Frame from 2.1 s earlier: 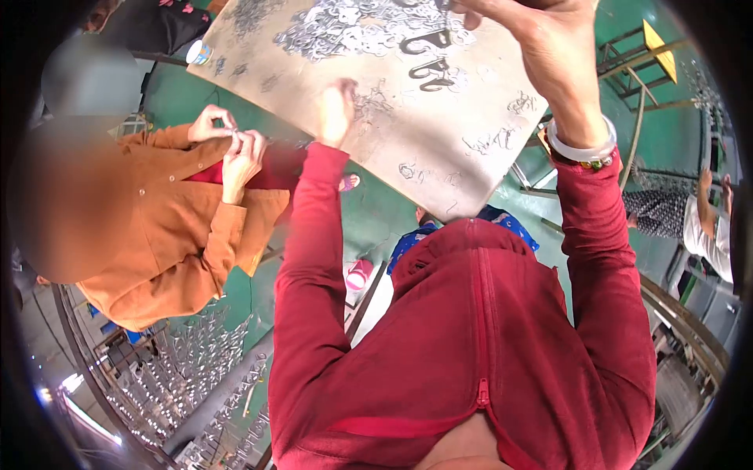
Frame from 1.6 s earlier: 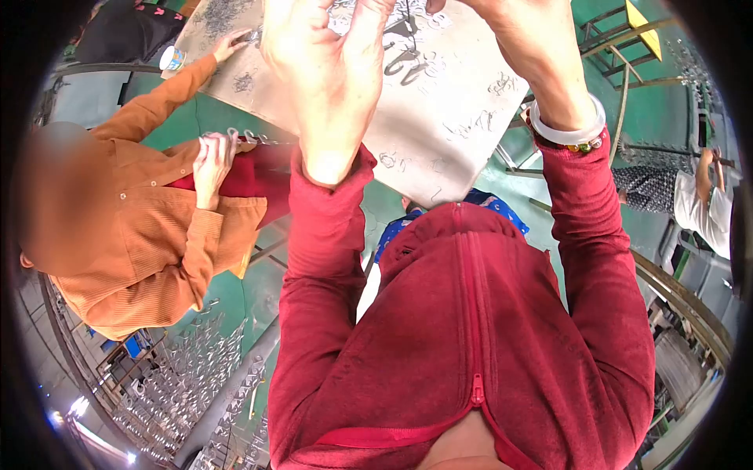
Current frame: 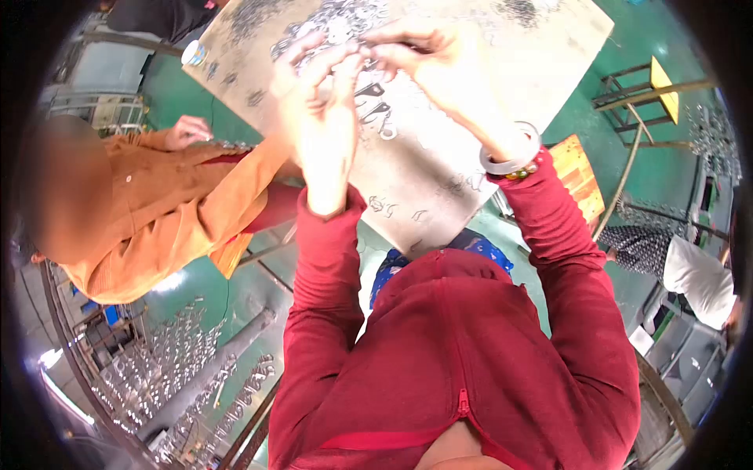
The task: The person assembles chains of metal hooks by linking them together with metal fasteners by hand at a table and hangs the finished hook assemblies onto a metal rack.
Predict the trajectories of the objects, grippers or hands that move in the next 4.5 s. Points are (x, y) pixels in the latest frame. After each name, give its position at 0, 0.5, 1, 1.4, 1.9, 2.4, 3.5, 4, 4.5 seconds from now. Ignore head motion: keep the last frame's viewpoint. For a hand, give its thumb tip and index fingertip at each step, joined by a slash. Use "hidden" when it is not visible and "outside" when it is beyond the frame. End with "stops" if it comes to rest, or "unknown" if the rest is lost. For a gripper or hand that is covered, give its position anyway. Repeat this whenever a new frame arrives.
chain of linked metal hooks: (372, 92) (384, 95) (301, 117) (288, 145) (318, 150) (296, 150) (270, 283) (265, 282) (260, 236)
left hand: (359, 60)/(352, 48) (344, 54)/(335, 41) (251, 87)/(246, 82) (269, 117)/(266, 106) (301, 111)/(297, 102) (288, 144)/(285, 134) (257, 283)/(249, 281) (259, 275)/(254, 275) (253, 235)/(251, 232)
right hand: (378, 52)/(364, 39) (373, 51)/(358, 39) (428, 139)/(415, 134) (415, 104)/(414, 100) (335, 72)/(331, 51) (322, 72)/(323, 50) (274, 274)/(266, 264) (270, 271)/(262, 265) (391, 115)/(399, 111)

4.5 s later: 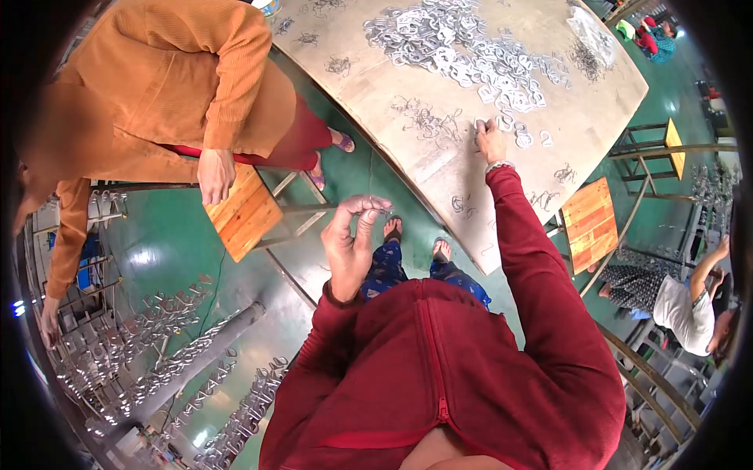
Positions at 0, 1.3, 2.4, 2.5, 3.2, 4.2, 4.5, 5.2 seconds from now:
chain of linked metal hooks: (386, 213) (388, 212) (402, 201) (406, 195) (395, 195) (416, 215) (393, 205) (409, 220)
left hand: (375, 210)/(373, 205) (384, 211)/(383, 201) (399, 186)/(398, 179) (402, 200)/(399, 193) (388, 202)/(386, 197) (413, 218)/(410, 213) (387, 190)/(386, 178) (405, 144)/(410, 138)
right hand: (479, 126)/(484, 125) (408, 210)/(408, 199) (412, 203)/(411, 188) (413, 196)/(412, 185) (479, 133)/(475, 126) (428, 199)/(428, 183) (424, 214)/(427, 201) (421, 228)/(418, 217)

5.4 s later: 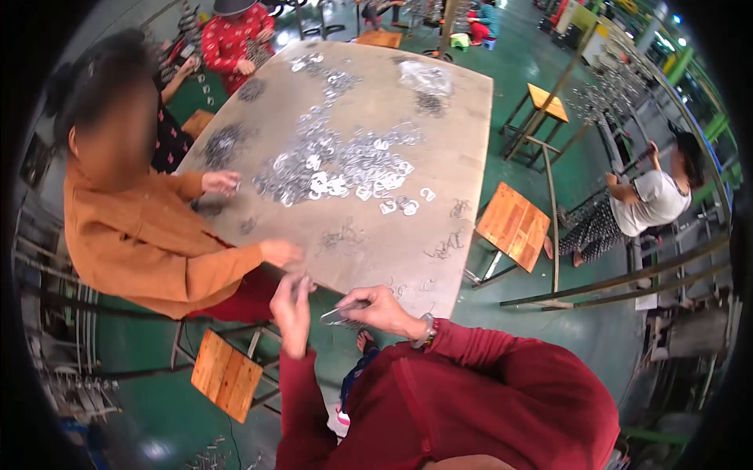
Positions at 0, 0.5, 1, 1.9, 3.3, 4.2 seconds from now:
chain of linked metal hooks: (341, 315) (326, 300) (338, 315) (327, 302) (332, 360) (365, 318)
left hand: (307, 280)/(305, 277) (323, 307)/(323, 304) (319, 320)/(321, 319) (323, 315)/(324, 312) (362, 279)/(366, 275) (358, 239)/(359, 235)
right hand: (344, 314)/(338, 307) (339, 311)/(334, 305) (402, 194)/(410, 187) (332, 294)/(325, 288) (350, 357)/(340, 353) (375, 341)/(367, 333)

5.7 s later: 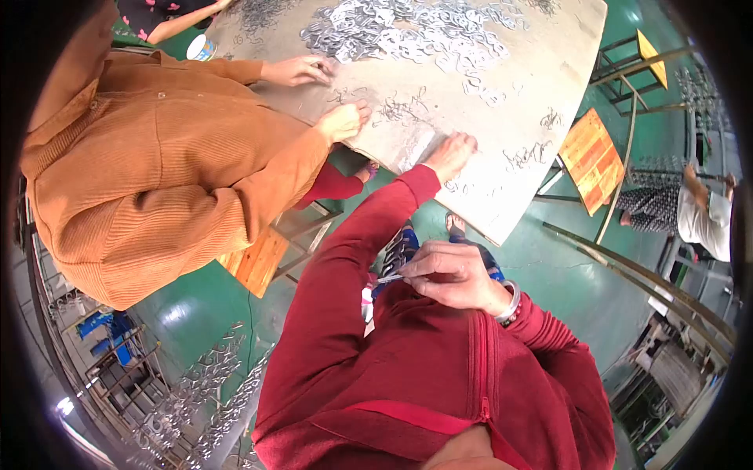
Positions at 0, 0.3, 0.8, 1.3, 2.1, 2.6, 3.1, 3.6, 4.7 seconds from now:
chain of linked metal hooks: (394, 258) (400, 246) (400, 260) (396, 233) (379, 216) (399, 236) (441, 220) (405, 240) (390, 260)
left hand: (461, 150)/(470, 144) (422, 107)/(426, 104) (394, 110)/(396, 104) (389, 233)/(382, 226) (376, 221)/(376, 213) (396, 241)/(394, 234) (426, 234)/(426, 228) (390, 236)/(389, 228) (375, 232)/(370, 223)
right hand: (415, 281)/(408, 274) (420, 274)/(416, 265) (423, 259)/(416, 255) (401, 224)/(394, 210) (493, 97)/(490, 84) (476, 92)/(483, 84) (444, 193)/(439, 179) (425, 232)/(419, 220) (402, 244)/(395, 229)

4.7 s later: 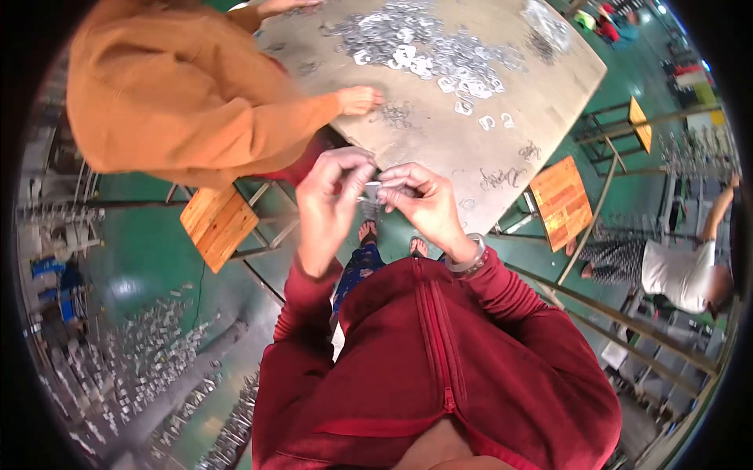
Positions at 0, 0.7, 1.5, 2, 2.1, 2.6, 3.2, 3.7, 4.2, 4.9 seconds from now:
chain of linked metal hooks: (372, 202) (357, 219) (366, 227) (358, 197) (363, 189) (362, 196) (355, 192) (328, 200) (326, 243) (216, 272)
left hand: (366, 166)/(364, 158) (358, 224)/(351, 220) (363, 221)/(361, 213) (365, 211)/(361, 207) (359, 215)/(357, 206) (355, 202)/(353, 192) (370, 121)/(370, 118) (374, 120)/(371, 117) (251, 204)/(257, 200) (219, 295)/(210, 303)
right hand: (384, 193)/(381, 178) (443, 136)/(435, 116) (439, 151)/(433, 124) (384, 173)/(364, 160) (388, 177)/(377, 160) (384, 199)/(383, 187) (383, 202)/(378, 191) (356, 187)/(350, 171) (321, 202)/(315, 188) (219, 247)/(208, 244)

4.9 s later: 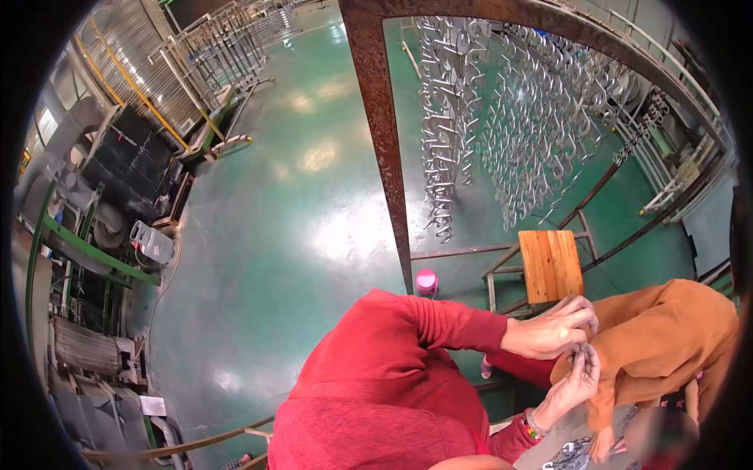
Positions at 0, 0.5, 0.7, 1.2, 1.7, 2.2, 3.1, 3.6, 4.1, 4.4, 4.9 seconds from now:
chain of linked metal hooks: (579, 349) (542, 318) (540, 288) (527, 144) hidden hidden hidden hidden hidden hidden hidden
small wire fastener: hidden hidden hidden hidden hidden hidden hidden hidden hidden (525, 443) outside
left hand: (575, 352)/(577, 343) (591, 274)/(596, 269) (595, 204)/(599, 198) (544, 61)/(543, 54) (526, 1)/outside outside (551, 461)/(552, 461) (521, 458)/(523, 457) (533, 450)/(534, 452) (525, 445)/(524, 443) outside
right hand: (582, 353)/(588, 346) (601, 314)/(612, 299) (604, 330)/(609, 317) (591, 354)/(595, 344) (588, 380)/(589, 372) (578, 402)/(581, 395) (485, 455)/(491, 456) (464, 465)/(464, 464) outside outside outside

